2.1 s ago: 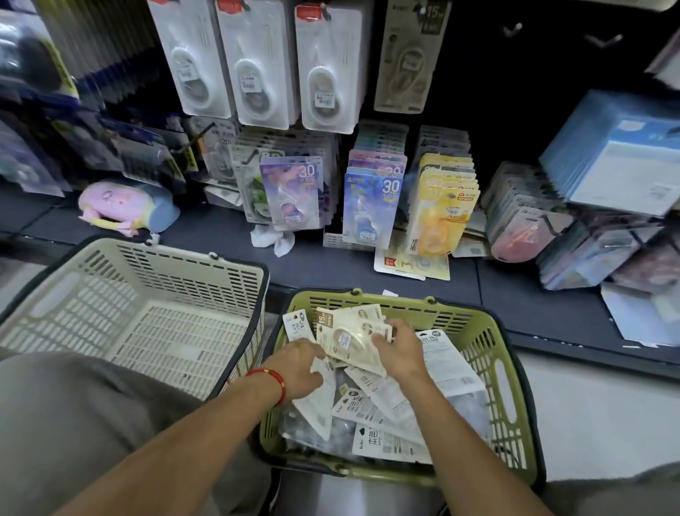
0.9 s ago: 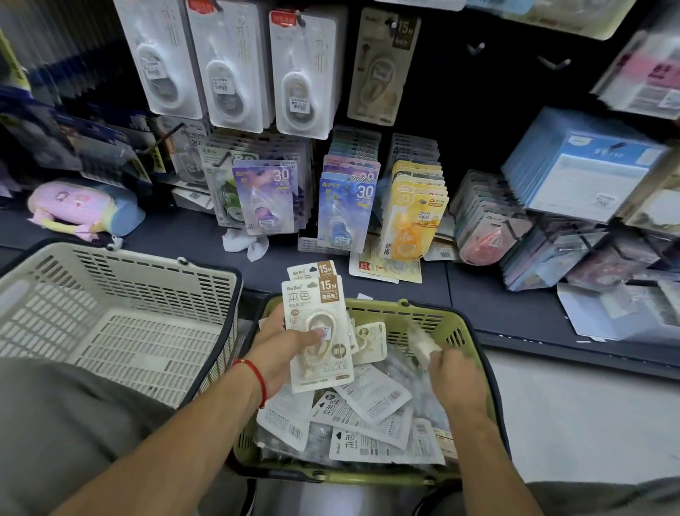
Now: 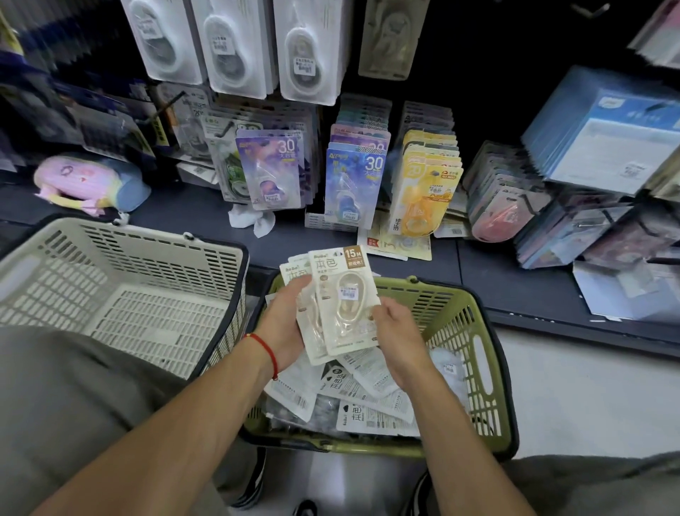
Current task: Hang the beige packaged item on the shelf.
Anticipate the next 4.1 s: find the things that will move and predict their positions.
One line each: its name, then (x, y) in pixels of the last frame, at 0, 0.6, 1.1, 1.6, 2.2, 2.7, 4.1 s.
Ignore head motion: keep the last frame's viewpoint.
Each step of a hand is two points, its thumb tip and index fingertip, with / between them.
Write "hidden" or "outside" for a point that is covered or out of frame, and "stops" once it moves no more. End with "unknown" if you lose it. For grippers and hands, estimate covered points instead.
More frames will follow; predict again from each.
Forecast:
beige correction tape pack: (300, 303) (277, 299) (293, 288) (275, 118) (248, 75) (287, 101) (306, 76)
beige correction tape pack: (319, 314) (290, 302) (309, 294) (299, 133) (269, 81) (307, 92) (336, 103)
beige correction tape pack: (346, 299) (306, 299) (322, 291) (322, 127) (293, 80) (328, 95) (396, 12)
beige correction tape pack: (371, 371) (363, 365) (418, 311) (424, 73) (400, 30) outside hidden
left hand: (315, 283)/(329, 281) (311, 291)/(293, 277) (328, 282)/(308, 262) (328, 116)/(309, 95) (301, 76)/(271, 48) (337, 90)/(310, 68) (339, 90)/(309, 67)
right hand: (376, 309)/(361, 314) (364, 387)/(379, 362) (446, 315)/(428, 324) (438, 94)/(436, 96) (413, 40)/(421, 56) (357, 86)/(358, 83) (349, 108)/(361, 117)

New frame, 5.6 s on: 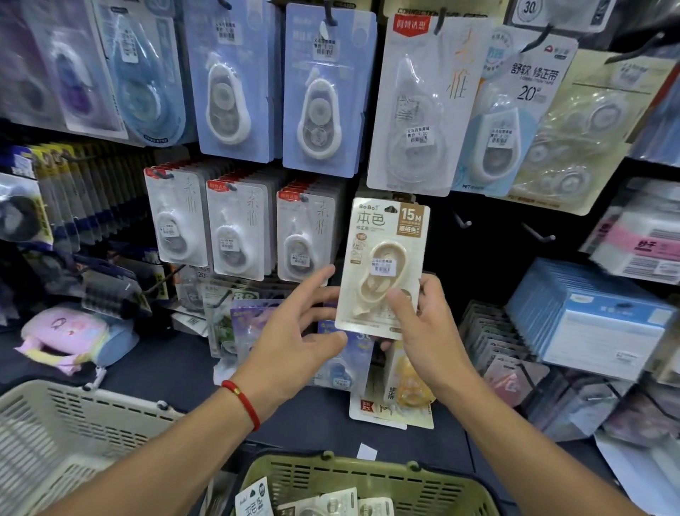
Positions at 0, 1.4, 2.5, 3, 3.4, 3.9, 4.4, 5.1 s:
beige correction tape pack: (382, 268) (385, 223) (374, 236) stops
beige correction tape pack: outside outside outside outside outside (279, 507) outside (350, 335)
beige correction tape pack: hidden hidden outside outside outside outside outside (340, 385)
beige correction tape pack: hidden hidden outside outside outside outside outside (379, 343)
left hand: (340, 336)/(331, 268) (302, 326)/(316, 264) outside outside outside outside/(281, 492) outside/(293, 500) (369, 337)/(350, 309)
right hand: (389, 286)/(393, 280) (374, 282)/(365, 243) outside outside outside outside outside (387, 336)/(390, 325)

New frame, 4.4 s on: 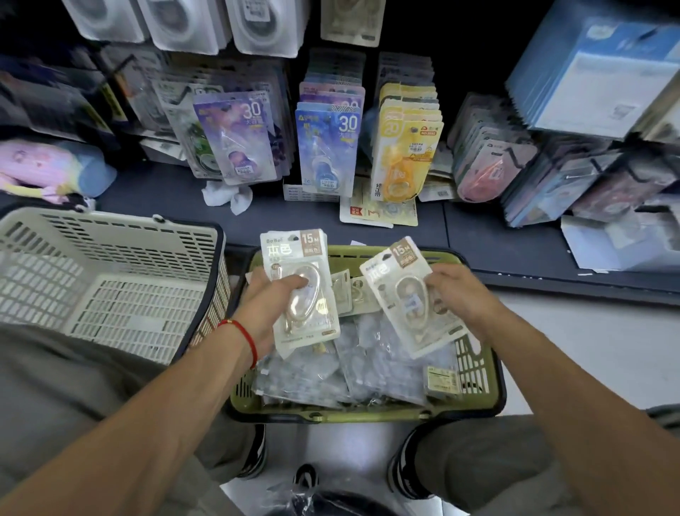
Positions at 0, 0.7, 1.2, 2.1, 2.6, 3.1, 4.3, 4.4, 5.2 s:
beige correction tape pack: (302, 287) (323, 69) outside outside outside outside hidden hidden hidden
beige correction tape pack: (291, 298) (310, 114) hidden hidden (270, 43) (249, 21) outside outside outside
beige correction tape pack: (413, 297) (356, 79) outside outside outside hidden hidden hidden hidden
beige correction tape pack: (266, 286) (266, 286) (266, 286) (266, 286) (266, 286) (266, 286) (266, 286) (266, 286) (278, 311)
left hand: (304, 280)/(292, 266) (345, 79)/(323, 58) outside (266, 5)/outside (261, 21)/outside (238, 1)/outside (303, 70)/outside (298, 80)/outside (231, 270)/(243, 264)
right hand: (426, 278)/(415, 291) (364, 65)/(370, 66) outside (335, 20)/(347, 24) outside outside (337, 54)/outside (329, 49)/outside (276, 320)/(283, 296)

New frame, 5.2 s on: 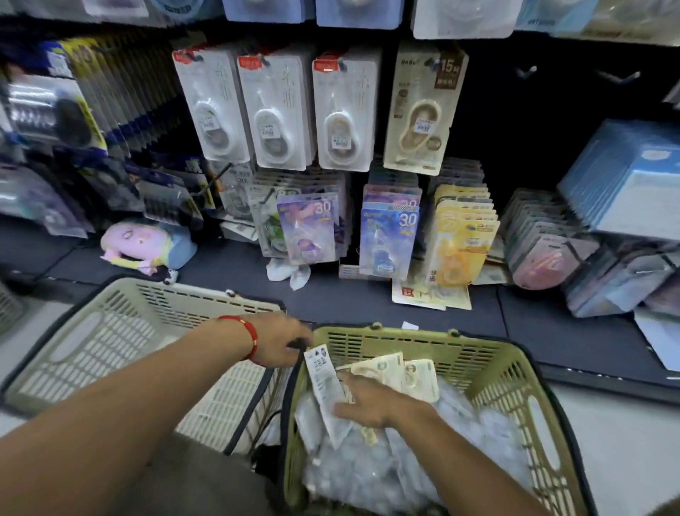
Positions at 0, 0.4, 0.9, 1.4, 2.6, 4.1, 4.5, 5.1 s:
beige correction tape pack: (328, 394) (366, 368) (301, 359) (292, 365) (389, 177) (350, 127) (336, 141) (393, 132)
beige correction tape pack: (373, 373) (369, 377) (365, 381) (394, 386) (427, 202) (441, 89) hidden hidden
beige correction tape pack: (419, 380) (419, 380) (419, 380) (415, 387) (399, 193) (390, 139) (440, 129) (447, 94)
left hand: (295, 354)/(305, 346) (324, 349)/(314, 321) (295, 356)/(286, 348) (284, 354)/(275, 349) (433, 208)/(381, 168) (409, 177)/(355, 129) (340, 157)/(323, 132) (392, 160)/(364, 113)
right hand: (330, 407)/(336, 379) (374, 380)/(366, 367) (380, 378)/(423, 362) (409, 382)/(417, 356) (446, 209)/(449, 204) (401, 171)/(409, 168) (450, 140)/(467, 131) (412, 159)/(415, 145)

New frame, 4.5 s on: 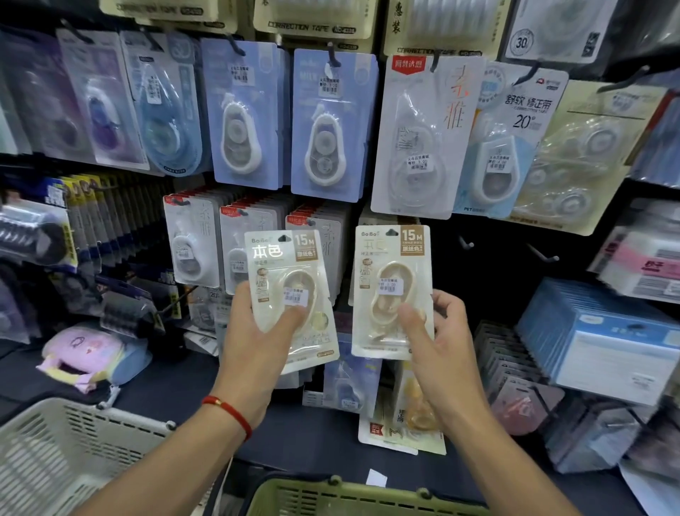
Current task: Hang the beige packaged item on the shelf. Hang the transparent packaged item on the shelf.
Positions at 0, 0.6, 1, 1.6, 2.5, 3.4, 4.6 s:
beige correction tape pack: (292, 299) (342, 298) (382, 291) (381, 267) (379, 260) stops
beige correction tape pack: (392, 290) (396, 265) hidden hidden hidden hidden hidden
left hand: (299, 306)/(285, 283) (346, 318)/(323, 273) (360, 339)/(344, 279) (368, 359)/(376, 294) outside outside outside
right hand: (401, 301)/(418, 292) (365, 320)/(370, 303) (388, 310)/(405, 294) (385, 339)/(384, 288) outside outside outside

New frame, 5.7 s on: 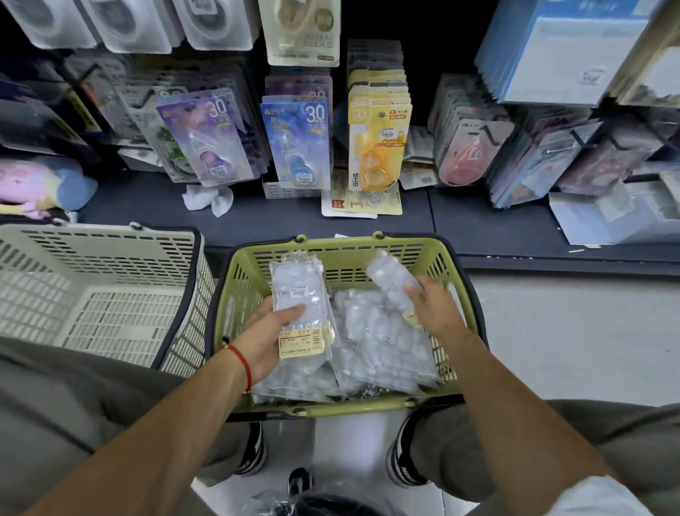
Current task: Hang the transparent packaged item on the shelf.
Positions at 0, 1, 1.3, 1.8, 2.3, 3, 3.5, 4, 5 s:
transparent tape refill pack: (397, 285) outside outside outside outside outside outside hidden hidden
transparent tape refill pack: hidden (254, 43) (248, 13) (260, 7) (280, 16) outside outside outside hidden
transparent tape refill pack: (300, 309) hidden hidden hidden hidden (278, 40) (275, 40) (291, 42) outside
transparent tape refill pack: (310, 315) hidden hidden hidden hidden hidden hidden hidden (281, 43)
left hand: (307, 309)/(304, 298) (266, 3)/(246, 3) outside outside outside outside outside (299, 3)/(275, 8) (277, 29)/(272, 8)
right hand: (409, 284)/(407, 290) outside/(346, 1) outside outside outside/(337, 16) outside outside (304, 22)/(317, 55) outside

